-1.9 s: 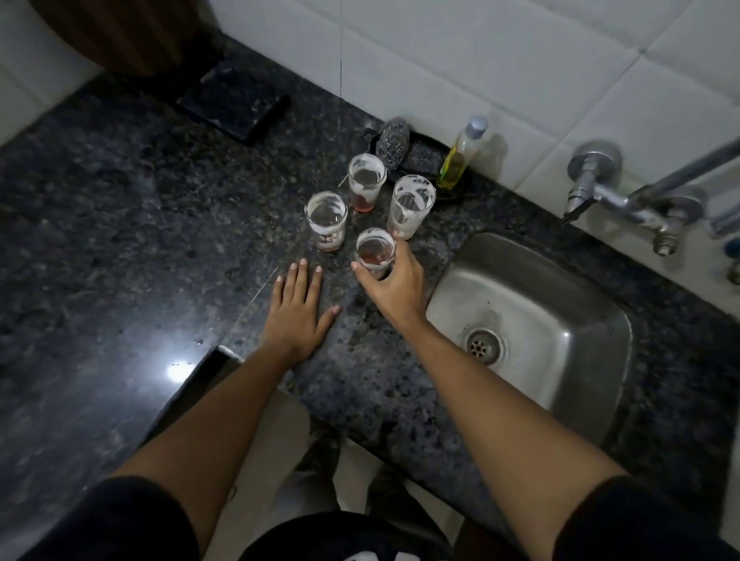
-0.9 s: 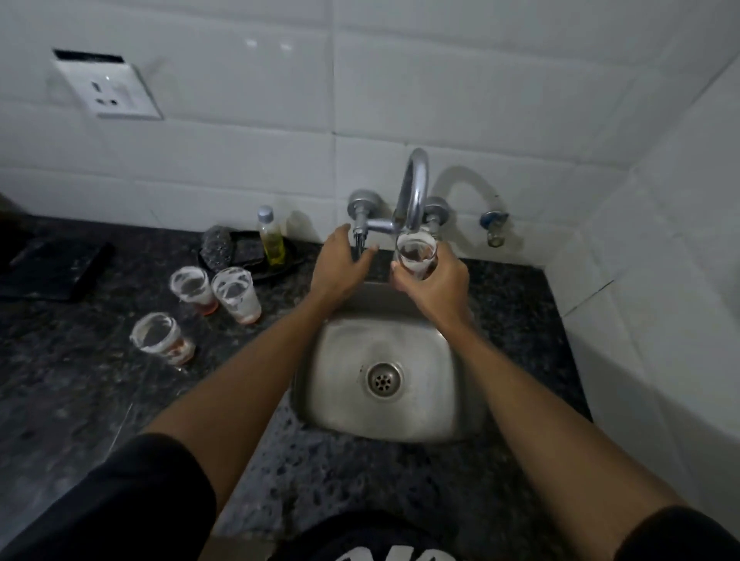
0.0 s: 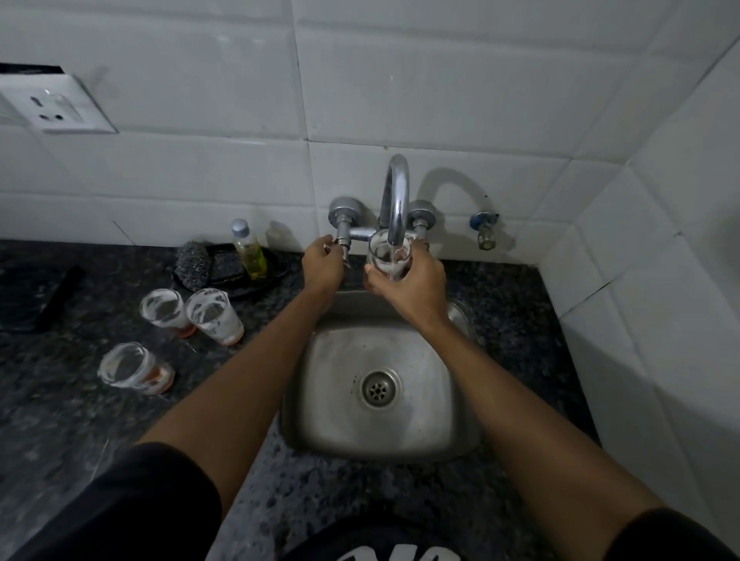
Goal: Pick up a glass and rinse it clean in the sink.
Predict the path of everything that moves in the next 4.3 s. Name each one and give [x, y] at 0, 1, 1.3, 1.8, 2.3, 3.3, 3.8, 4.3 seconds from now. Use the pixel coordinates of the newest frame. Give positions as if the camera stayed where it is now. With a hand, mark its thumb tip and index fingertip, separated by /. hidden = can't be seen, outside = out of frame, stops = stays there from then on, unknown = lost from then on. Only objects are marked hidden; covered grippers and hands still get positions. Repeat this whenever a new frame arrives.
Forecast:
clear drinking glass: [391, 254] [376, 269] [381, 267] [376, 268] [384, 269] stops
left hand: [334, 248]/[329, 238] [355, 252]/[380, 261] [362, 249]/[388, 262] [366, 241]/[389, 259] stops
right hand: [369, 265]/[394, 250] [371, 279]/[368, 283] [370, 275]/[370, 286] [371, 285]/[371, 279] [366, 270]/[358, 278] [372, 280]/[368, 283] [373, 268]/[365, 275] [369, 291]/[357, 288]

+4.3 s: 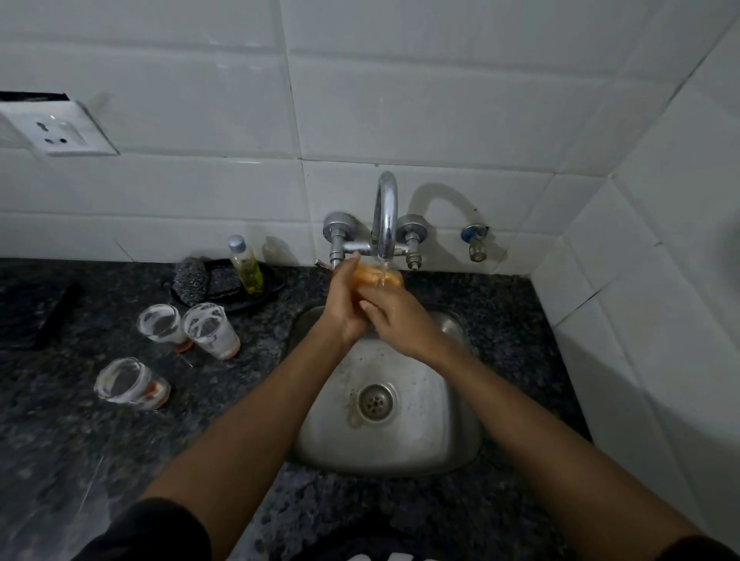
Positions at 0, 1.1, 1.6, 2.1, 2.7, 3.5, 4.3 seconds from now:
clear drinking glass: [376, 280] [366, 296] [362, 292] [363, 291] [369, 287] stops
left hand: [363, 258]/[383, 271] [355, 262]/[338, 262] [359, 251]/[342, 255] [346, 259]/[370, 281] [365, 257]/[385, 271] [358, 259]/[372, 270] [370, 259]/[384, 267]
right hand: [362, 303]/[351, 300] [397, 300]/[388, 305] [383, 304]/[380, 274] [383, 283]/[373, 268] [386, 283]/[380, 262] [371, 280]/[371, 264] [389, 277]/[382, 265]

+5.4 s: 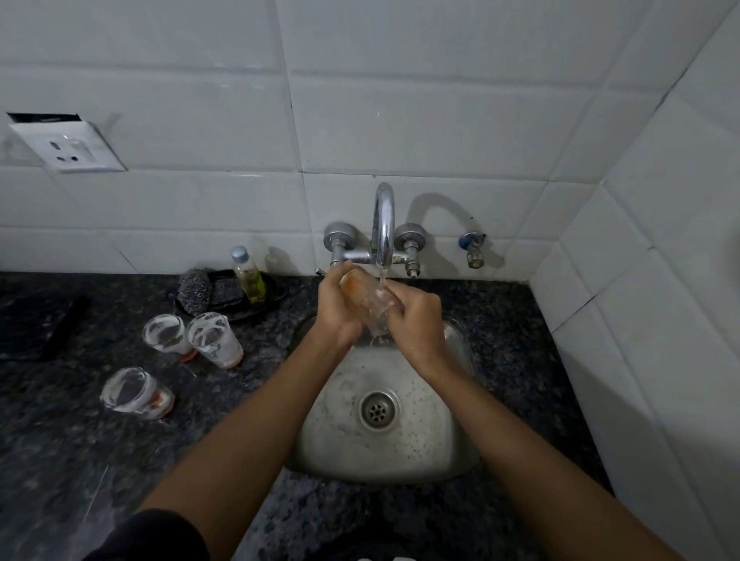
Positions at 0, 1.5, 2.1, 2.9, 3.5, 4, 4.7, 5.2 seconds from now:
clear drinking glass: [369, 296] [395, 308] [398, 305] [393, 302] [398, 302] [394, 306] [389, 314] [387, 300]
left hand: [359, 261]/[372, 276] [384, 317]/[386, 275] [380, 306]/[386, 281] [383, 309]/[386, 289] [385, 305]/[387, 287] [382, 312]/[390, 277] [374, 288]/[393, 296] [372, 295]/[396, 293]
right hand: [385, 288]/[381, 301] [381, 312]/[392, 301] [377, 316]/[396, 281] [378, 317]/[391, 272] [375, 313]/[392, 279] [378, 324]/[395, 281] [389, 335]/[375, 294] [381, 331]/[378, 314]

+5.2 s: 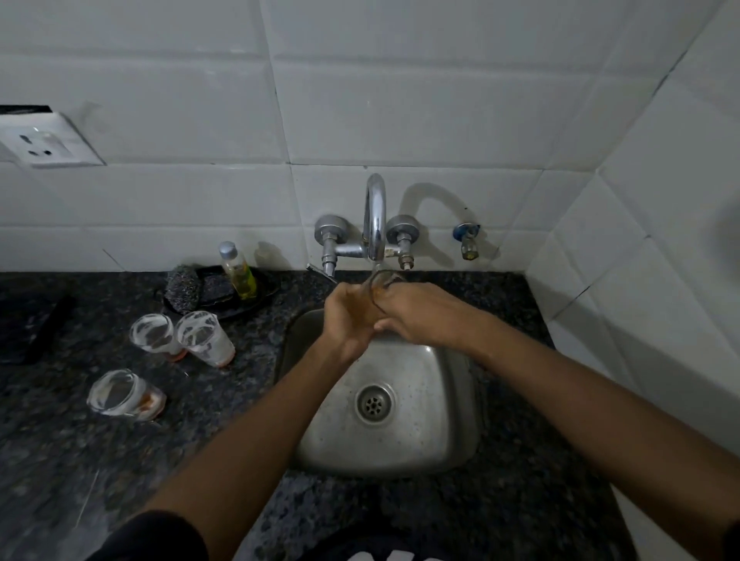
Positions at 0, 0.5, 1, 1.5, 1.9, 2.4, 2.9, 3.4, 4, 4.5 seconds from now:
clear drinking glass: [379, 295] [367, 307] [368, 299] [367, 299] [368, 298] [367, 309] [368, 297] [367, 304] [363, 315] [365, 323]
left hand: [364, 289]/[388, 287] [364, 289]/[385, 292] [360, 288]/[380, 289] [355, 293]/[382, 289] [354, 287]/[384, 285] [366, 290]/[393, 296] [356, 288]/[385, 290] [359, 291]/[387, 291] [359, 290]/[384, 305] [348, 286]/[346, 296]
right hand: [374, 326]/[371, 309] [379, 323]/[385, 318] [378, 314]/[378, 310] [372, 321]/[375, 309] [380, 314]/[378, 309] [387, 313]/[384, 315] [371, 322]/[374, 312] [372, 317]/[373, 314] [371, 343]/[373, 336] [359, 334]/[369, 318]

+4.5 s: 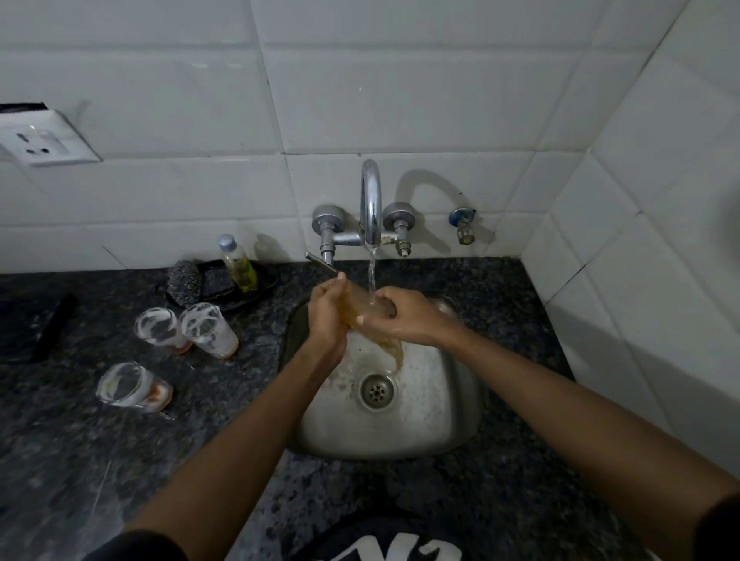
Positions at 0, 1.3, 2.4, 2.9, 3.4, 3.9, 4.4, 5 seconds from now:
clear drinking glass: [365, 309] [375, 300] [379, 289] [386, 297] [380, 305] [349, 309] [126, 298] outside
left hand: [347, 273]/[346, 284] [333, 265]/[328, 265] [326, 301]/[314, 283] [333, 315]/[319, 291] [333, 325]/[317, 299] [301, 334]/[286, 312] [54, 389]/[29, 378] outside
right hand: [359, 319]/[369, 304] [360, 326]/[368, 286] [357, 314]/[376, 273] [360, 316]/[388, 276] [355, 326]/[382, 287] [328, 335]/[347, 295] [98, 332]/[122, 283] outside

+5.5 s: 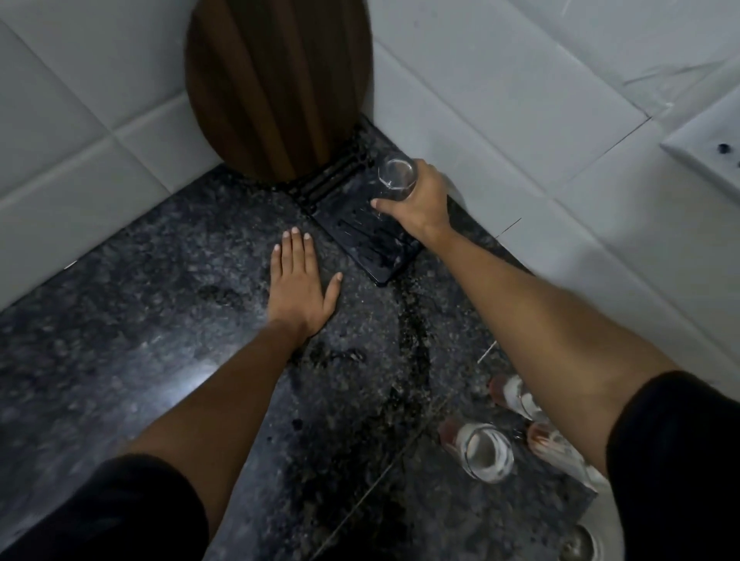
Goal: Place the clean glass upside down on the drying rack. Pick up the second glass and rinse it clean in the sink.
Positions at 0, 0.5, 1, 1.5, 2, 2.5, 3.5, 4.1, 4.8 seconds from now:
clear drinking glass: [478, 448] [478, 448] [478, 448] [481, 460] outside outside outside outside outside
left hand: [337, 272]/[302, 238] [336, 273]/[301, 238] [406, 404]/[377, 346] [425, 474]/[404, 411] outside/[564, 520] outside outside outside outside
right hand: [369, 207]/[399, 178] [386, 213]/[427, 170] [435, 417]/[457, 364] [467, 483]/[478, 438] outside outside outside outside outside

